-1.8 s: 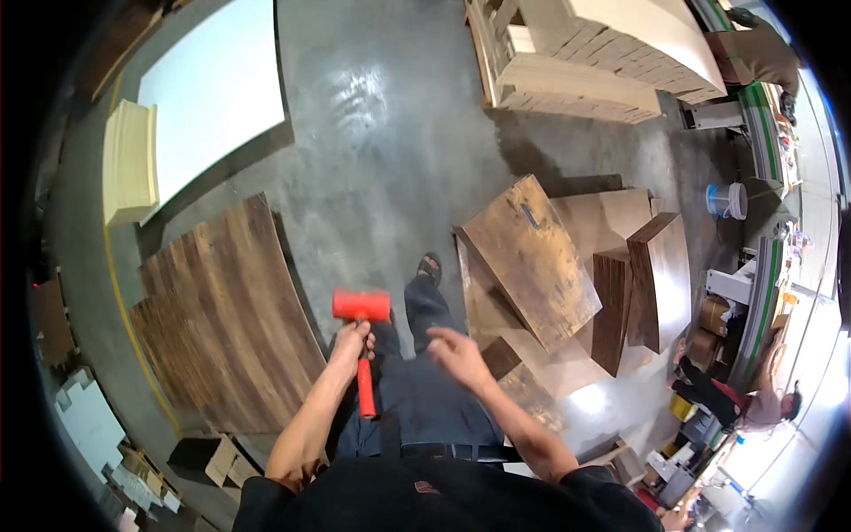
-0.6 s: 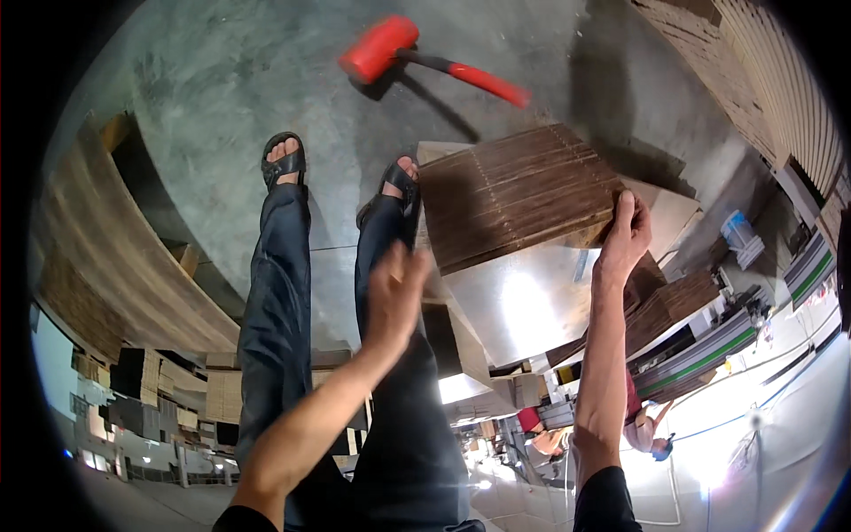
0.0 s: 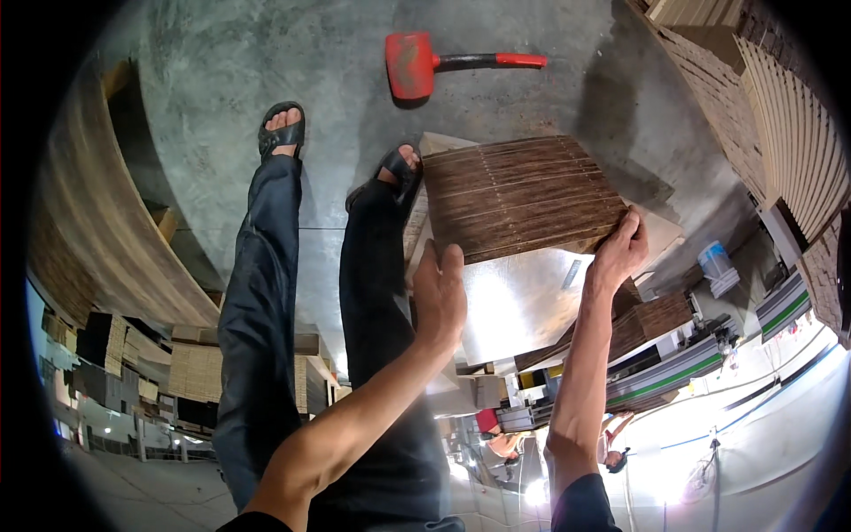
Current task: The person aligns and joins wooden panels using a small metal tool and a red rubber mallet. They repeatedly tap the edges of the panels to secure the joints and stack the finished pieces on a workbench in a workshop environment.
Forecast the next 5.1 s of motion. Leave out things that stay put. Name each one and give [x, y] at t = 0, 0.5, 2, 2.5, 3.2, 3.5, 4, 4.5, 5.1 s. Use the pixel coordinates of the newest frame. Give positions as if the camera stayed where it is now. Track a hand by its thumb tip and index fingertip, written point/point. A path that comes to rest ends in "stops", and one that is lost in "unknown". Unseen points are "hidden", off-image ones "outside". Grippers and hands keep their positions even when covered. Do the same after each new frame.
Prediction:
red rubber mallet: [429, 64] [429, 64] [429, 64] [429, 64] [429, 64] [429, 64] [424, 67] [259, 161] [358, 227]
left hand: [468, 246]/[457, 235] [481, 281]/[478, 232] [486, 265]/[467, 213] [465, 278]/[445, 249] [381, 270]/[368, 241] [347, 268]/[342, 246] [351, 254]/[353, 236] [299, 210]/[327, 209] [362, 229]/[379, 239]
right hand: [635, 213]/[630, 206] [579, 323]/[577, 318] [533, 345]/[530, 345] [636, 220]/[629, 201] [630, 196]/[640, 182] [512, 84]/[513, 54] [457, 84]/[466, 75] [302, 247]/[308, 185] [501, 218]/[509, 192]

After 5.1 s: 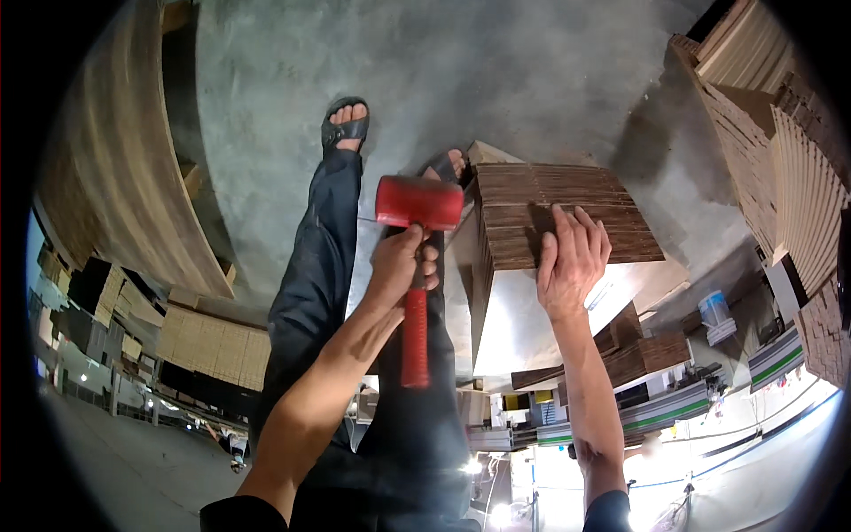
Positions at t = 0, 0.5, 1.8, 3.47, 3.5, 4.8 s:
red rubber mallet: [419, 217] [432, 210] [477, 136] [457, 142] [457, 141] [434, 236]
left hand: [415, 221]/[429, 233] [436, 220]/[449, 227] [474, 151]/[468, 149] [454, 163]/[452, 164] [451, 168]/[452, 169] [444, 256]/[452, 254]

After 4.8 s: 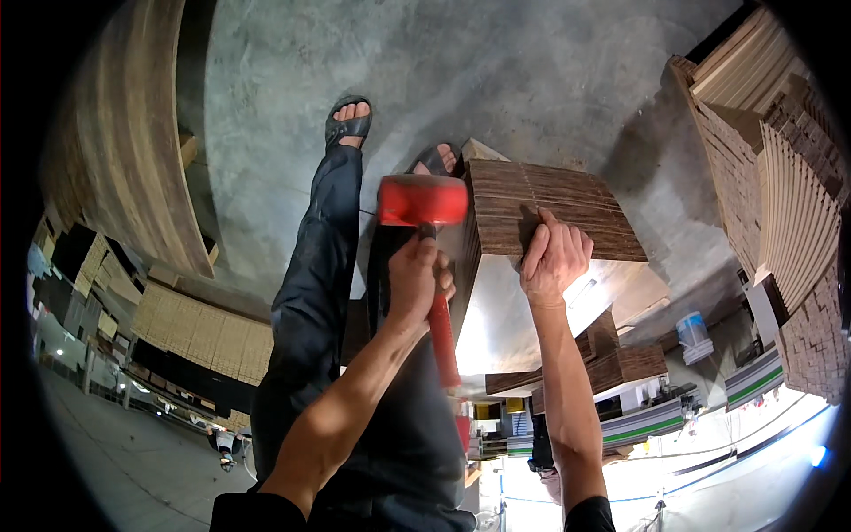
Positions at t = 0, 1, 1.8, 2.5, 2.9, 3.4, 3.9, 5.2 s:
red rubber mallet: [425, 217] [428, 229] [424, 226] [430, 188] [435, 180] [424, 194] [323, 146] [673, 195]
left hand: [433, 240]/[441, 239] [438, 259]/[448, 256] [434, 252]/[443, 254] [435, 201]/[441, 209] [442, 188]/[447, 192] [420, 202]/[424, 214] [314, 157]/[314, 171] [669, 195]/[661, 190]
right hand: [545, 224]/[544, 211] [546, 224]/[544, 211] [545, 224]/[545, 211] [546, 228]/[546, 213] [546, 228]/[545, 212] [534, 226]/[538, 214] [568, 237]/[587, 221] [618, 278]/[614, 271]

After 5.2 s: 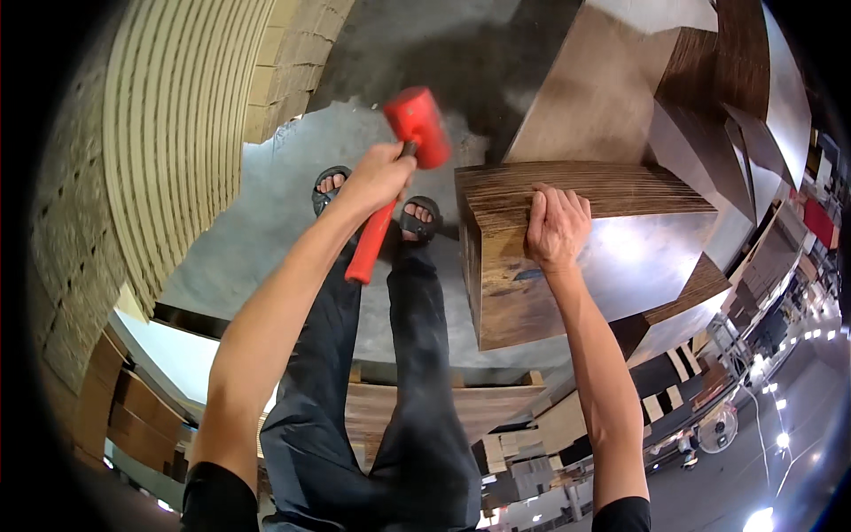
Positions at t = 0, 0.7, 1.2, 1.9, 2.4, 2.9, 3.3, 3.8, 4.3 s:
red rubber mallet: [414, 138] [453, 132] [456, 142] [446, 144] [472, 167] [380, 209] [412, 216] [418, 231] [428, 219]
left hand: [412, 162]/[413, 171] [450, 152]/[449, 153] [448, 158]/[448, 164] [439, 170]/[442, 171] [451, 191]/[461, 181] [394, 220]/[404, 216] [431, 233]/[433, 224] [444, 251]/[446, 240] [444, 239]/[447, 235]

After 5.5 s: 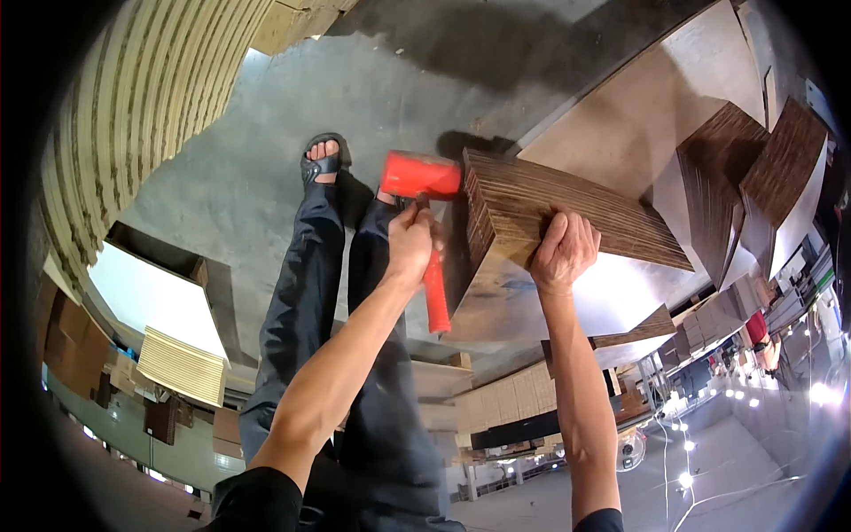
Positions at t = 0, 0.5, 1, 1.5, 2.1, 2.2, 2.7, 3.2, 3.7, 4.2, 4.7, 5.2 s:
red rubber mallet: [422, 190] [425, 222] [426, 222] [422, 200] [429, 190] [420, 186] [413, 174] [404, 163] [431, 111] [433, 102] [342, 219] [360, 297]
left hand: [429, 209]/[434, 212] [436, 262]/[440, 241] [431, 260]/[441, 252] [434, 224]/[440, 226] [435, 214]/[442, 215] [432, 209]/[440, 209] [424, 184]/[430, 188] [424, 177]/[430, 179] [433, 127]/[431, 138] [431, 122]/[432, 127] [350, 244]/[352, 248] [365, 311]/[368, 313]
right hand: [563, 213]/[555, 207] [562, 212]/[554, 210] [566, 214]/[555, 211] [564, 213]/[554, 212] [562, 215]/[556, 207] [562, 214]/[556, 205] [563, 214]/[556, 206] [561, 216]/[556, 207] [560, 215]/[554, 205] [560, 214]/[552, 206] [568, 203]/[560, 199] [583, 196]/[577, 186]

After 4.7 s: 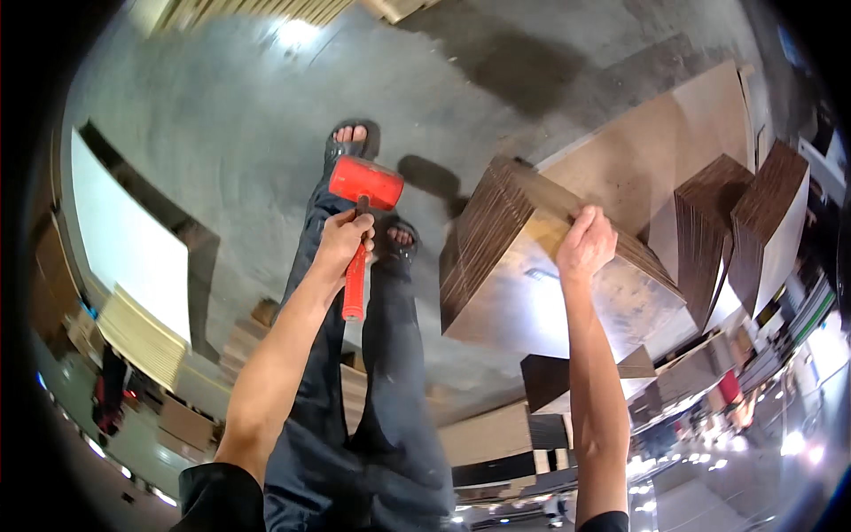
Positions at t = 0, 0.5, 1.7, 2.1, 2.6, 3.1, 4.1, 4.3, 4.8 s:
red rubber mallet: [364, 196] [364, 284] [398, 292] [424, 330] [384, 311] [336, 291] stops
small flat metal tool: [541, 275] [541, 275] [541, 275] [541, 275] [541, 275] [541, 275] [429, 400] [403, 376] hidden
left hand: [371, 217]/[371, 223] [361, 303]/[363, 306] [404, 338]/[411, 342] [444, 360]/[450, 361] [402, 346]/[395, 337] [366, 353]/[356, 342] [428, 380]/[435, 363] [418, 367]/[428, 359] [429, 320]/[428, 310]
right hand: [588, 207]/[578, 208] [602, 202]/[594, 199] [626, 178]/[618, 184] [627, 178]/[624, 185] [628, 180]/[622, 185] [588, 263]/[595, 244] [444, 379]/[438, 378] [431, 396]/[421, 386] [458, 283]/[449, 267]

